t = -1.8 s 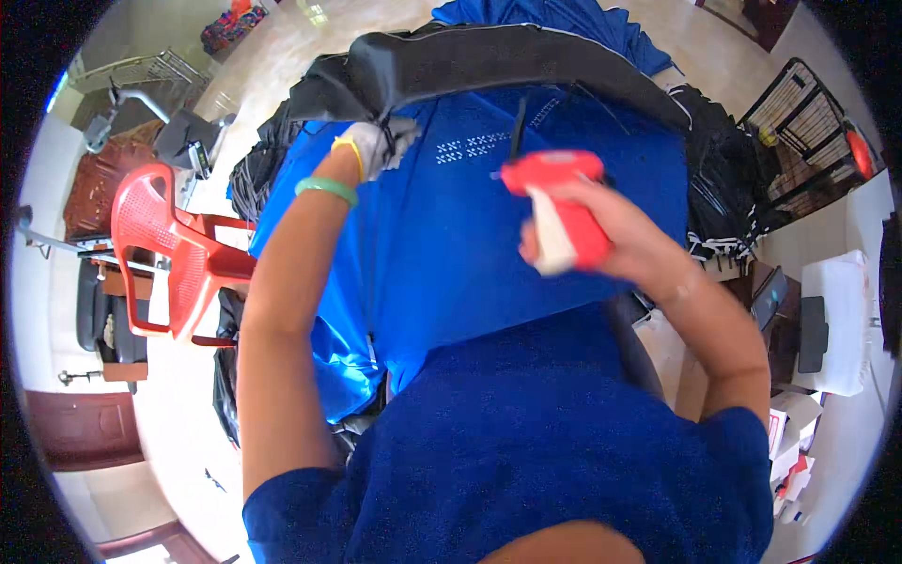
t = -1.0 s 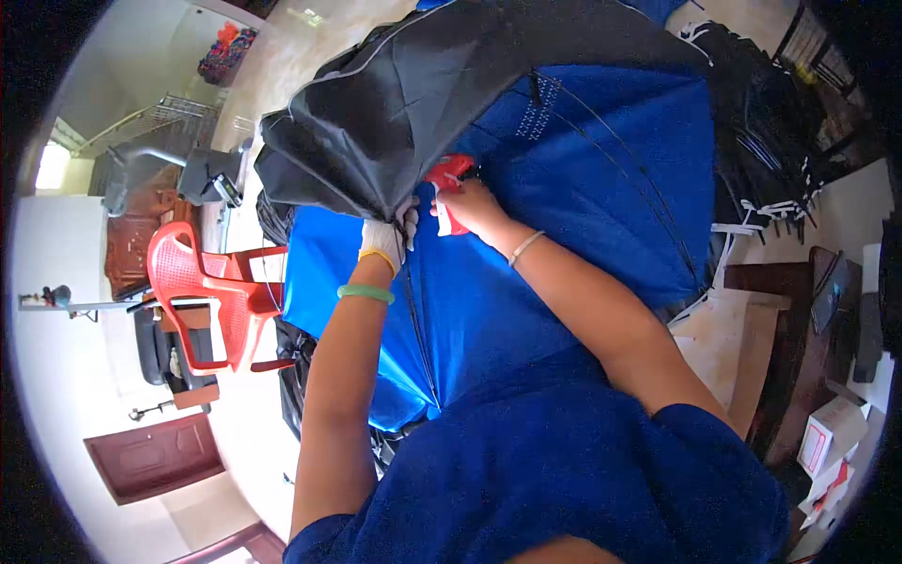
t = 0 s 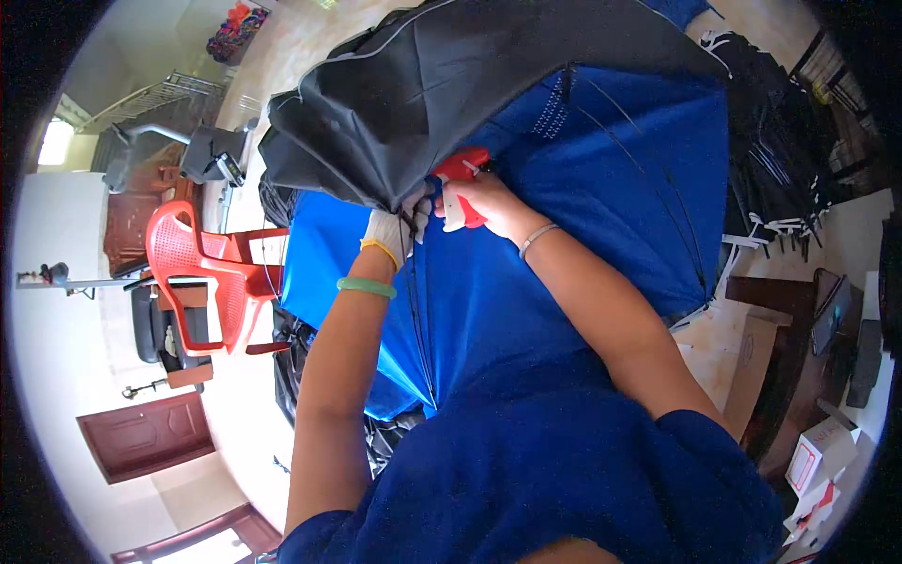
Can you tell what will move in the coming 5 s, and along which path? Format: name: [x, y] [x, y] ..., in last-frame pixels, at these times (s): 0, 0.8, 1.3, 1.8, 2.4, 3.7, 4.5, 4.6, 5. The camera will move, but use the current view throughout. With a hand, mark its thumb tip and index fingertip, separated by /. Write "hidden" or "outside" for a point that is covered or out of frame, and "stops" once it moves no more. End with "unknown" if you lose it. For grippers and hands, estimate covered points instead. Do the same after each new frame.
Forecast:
red tagging gun: [462, 175] [446, 135] [477, 248] [476, 254] [471, 259] [597, 330] [583, 340] [577, 345] [612, 357]
blue and black double-layer umbrella: [500, 161] [475, 180] [472, 179] [478, 184] [466, 189] [515, 185] [522, 147] [514, 152] [496, 166]
left hand: [429, 182]/[431, 192] [349, 209]/[371, 203] [426, 255]/[415, 262] [428, 262]/[417, 267] [427, 270]/[419, 278] [282, 149]/[269, 118] [288, 97]/[271, 96] [322, 138]/[320, 137] [399, 114]/[411, 125]
right hand: [447, 188]/[441, 181] [439, 138]/[423, 142] [472, 271]/[459, 261] [465, 274]/[458, 264] [463, 274]/[456, 269] [574, 365]/[563, 337] [575, 383]/[560, 359] [572, 388]/[555, 363] [602, 392]/[571, 365]

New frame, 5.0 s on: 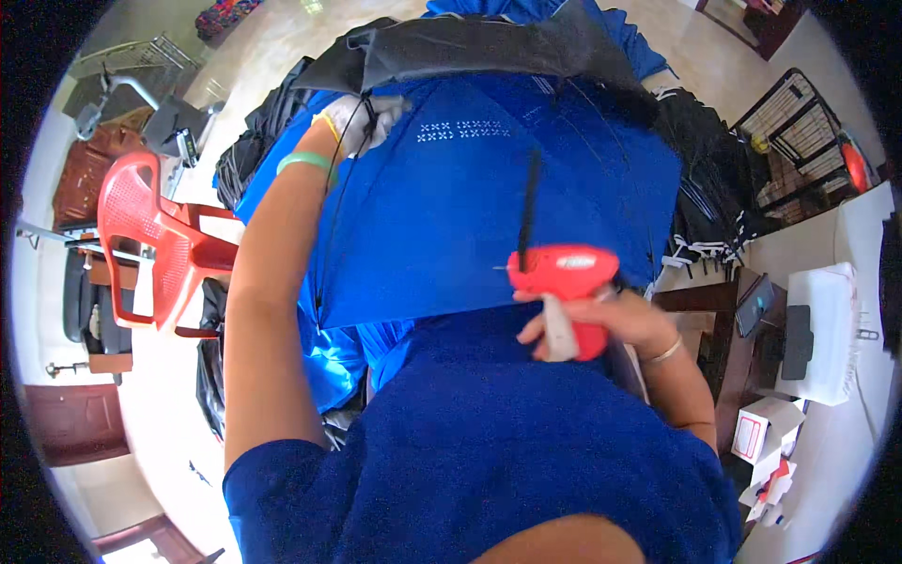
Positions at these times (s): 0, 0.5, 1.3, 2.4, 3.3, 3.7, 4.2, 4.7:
red tagging gun: [567, 283] [449, 145] [426, 154] [442, 111] [436, 212] stops
blue and black double-layer umbrella: [465, 152] [469, 159] [462, 144] [453, 142] [449, 156] [443, 160] [438, 161] [448, 151]
left hand: [397, 95]/[403, 106] [394, 149]/[392, 161] [392, 156]/[390, 164] [344, 107]/[356, 109] [391, 211]/[381, 217] [386, 215]/[377, 221] [388, 220]/[380, 225] [398, 225]/[391, 227]
right hand: [563, 309]/[529, 299] [440, 141]/[431, 142] [415, 158]/[411, 155] [431, 110]/[418, 107] [427, 232]/[418, 224] [421, 236]/[413, 228] [418, 232]/[412, 230] [414, 231]/[405, 237]

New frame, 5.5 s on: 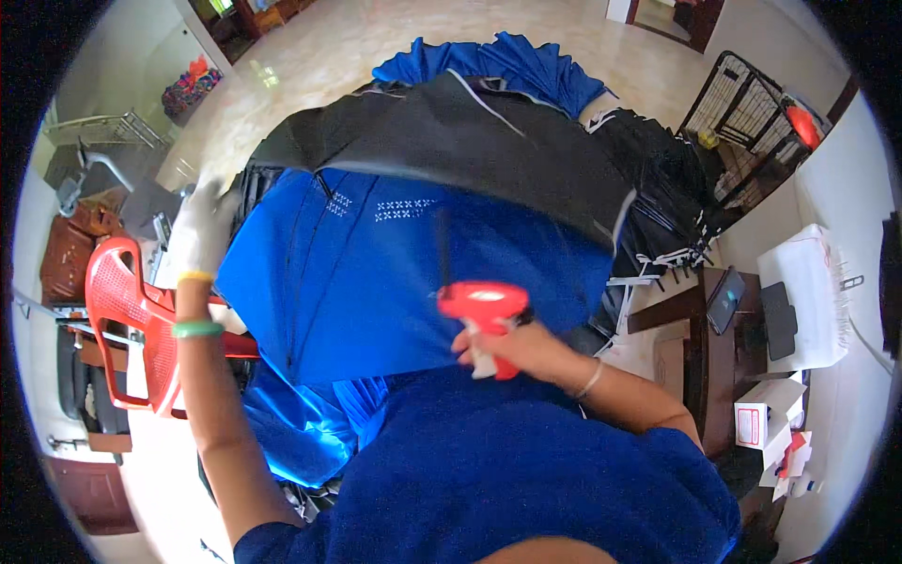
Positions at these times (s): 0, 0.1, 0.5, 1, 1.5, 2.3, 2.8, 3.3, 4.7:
red tagging gun: [485, 313] [459, 334] [482, 331] [476, 314] [511, 272] [384, 229] [382, 234] [383, 234] [392, 291]
blue and black double-layer umbrella: [430, 219] [450, 219] [458, 220] [452, 219] [436, 228] [420, 224] [415, 223] [414, 224] [400, 229]
left hand: [231, 202]/[219, 191] [359, 130]/[320, 99] [429, 49]/[418, 54] [322, 209]/[325, 219] [362, 183]/[364, 197] [348, 247]/[346, 254] [350, 248]/[347, 255] [347, 246]/[346, 260] [351, 300]/[341, 308]
right hand: [470, 337]/[462, 337] [451, 355]/[442, 354] [467, 362]/[456, 357] [467, 345]/[456, 335] [510, 276]/[487, 290] [370, 235]/[367, 234] [370, 239]/[365, 232] [372, 239]/[367, 234] [386, 308]/[378, 304]

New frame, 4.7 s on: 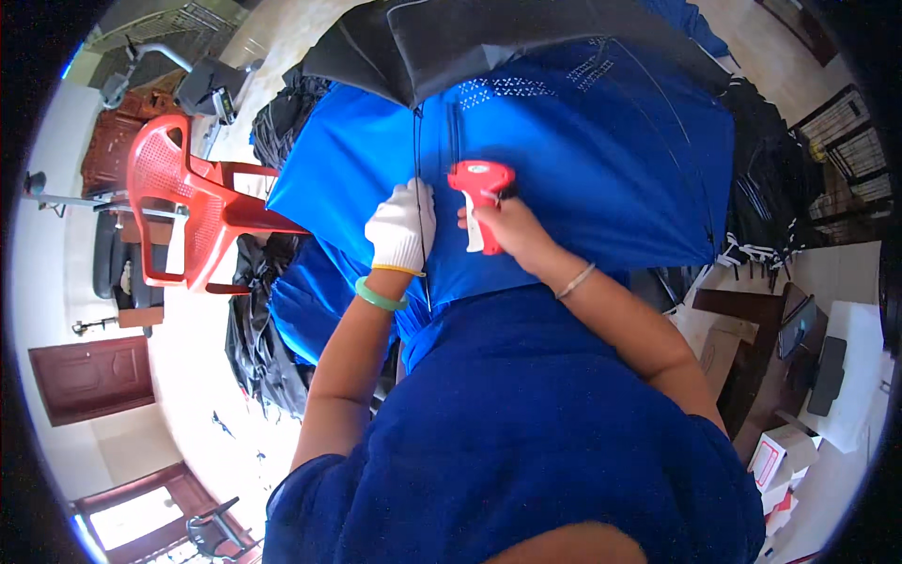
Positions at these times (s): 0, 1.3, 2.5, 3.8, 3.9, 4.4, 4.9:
red tagging gun: [482, 192] [472, 201] [519, 281] [535, 104] [505, 82] [472, 122] [475, 122]
blue and black double-layer umbrella: [505, 124] [491, 139] [546, 136] [498, 124] [508, 125] [511, 118] [509, 115]
left hand: [430, 192]/[416, 199] [430, 213]/[425, 214] [595, 59]/[608, 10] [400, 86]/[414, 96] [420, 98]/[425, 111] [426, 129]/[430, 136] [431, 128]/[433, 137]
right hand: [471, 209]/[462, 203] [462, 214]/[452, 216] [512, 320]/[506, 302] [524, 102]/[500, 108] [493, 72]/[477, 77] [458, 126]/[453, 123] [462, 130]/[457, 124]

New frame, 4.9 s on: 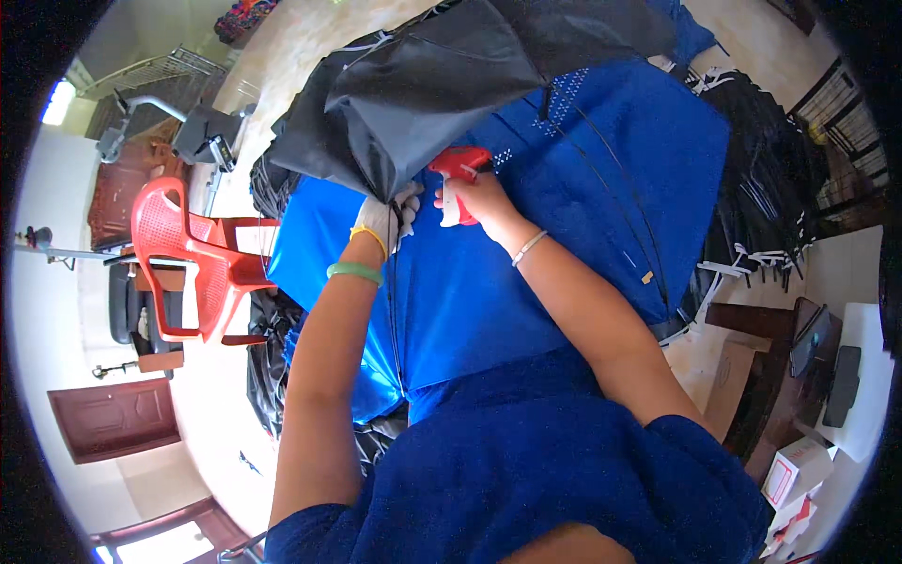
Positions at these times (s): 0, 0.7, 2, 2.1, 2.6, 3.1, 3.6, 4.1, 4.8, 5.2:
red tagging gun: [459, 173] [460, 175] [472, 248] [470, 248] [467, 250] [468, 252] [470, 254] [754, 242] [603, 380] [634, 339]
blue and black double-layer umbrella: [493, 161] [490, 165] [472, 184] [472, 185] [473, 182] [467, 184] [475, 179] [499, 175] [534, 197] [515, 172]
left hand: [415, 186]/[419, 194] [422, 186]/[428, 195] [415, 256]/[404, 261] [416, 257]/[403, 262] [415, 262]/[405, 265] [422, 263]/[412, 265] [431, 261]/[422, 262] [290, 249]/[303, 234] outside [319, 172]/[310, 189]
right hand: [446, 185]/[441, 177] [445, 186]/[439, 180] [462, 272]/[452, 263] stops

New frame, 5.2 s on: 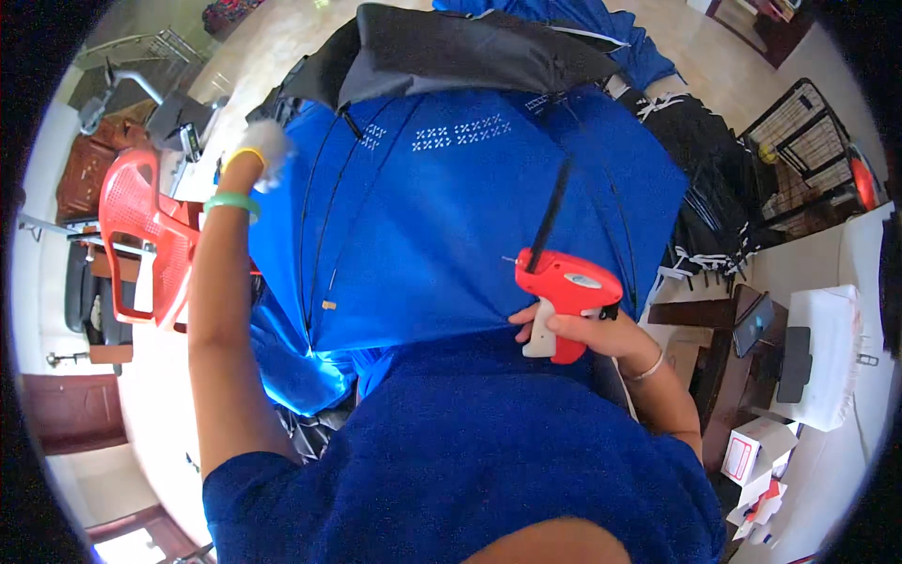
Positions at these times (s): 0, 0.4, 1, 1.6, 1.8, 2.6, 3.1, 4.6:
red tagging gun: [568, 293] [576, 287] [442, 158] [430, 162] [428, 163] [426, 164] [423, 164] [414, 245]
blue and black double-layer umbrella: [465, 166] [441, 168] [437, 183] [439, 169] [437, 167] [427, 167] [419, 167] [415, 179]
left hand: [292, 151]/[281, 166] [362, 116]/[372, 127] [383, 178]/[387, 191] [388, 176]/[394, 184] [385, 177]/[390, 186] [382, 179]/[386, 192] [385, 183]/[391, 194] [365, 245]/[354, 248]
right hand: [548, 321]/[524, 295] [559, 311]/[534, 294] [429, 162]/[419, 164] [412, 168]/[414, 168] [412, 164]/[410, 166] [415, 164]/[406, 163] [411, 172]/[405, 169] [407, 266]/[399, 253]

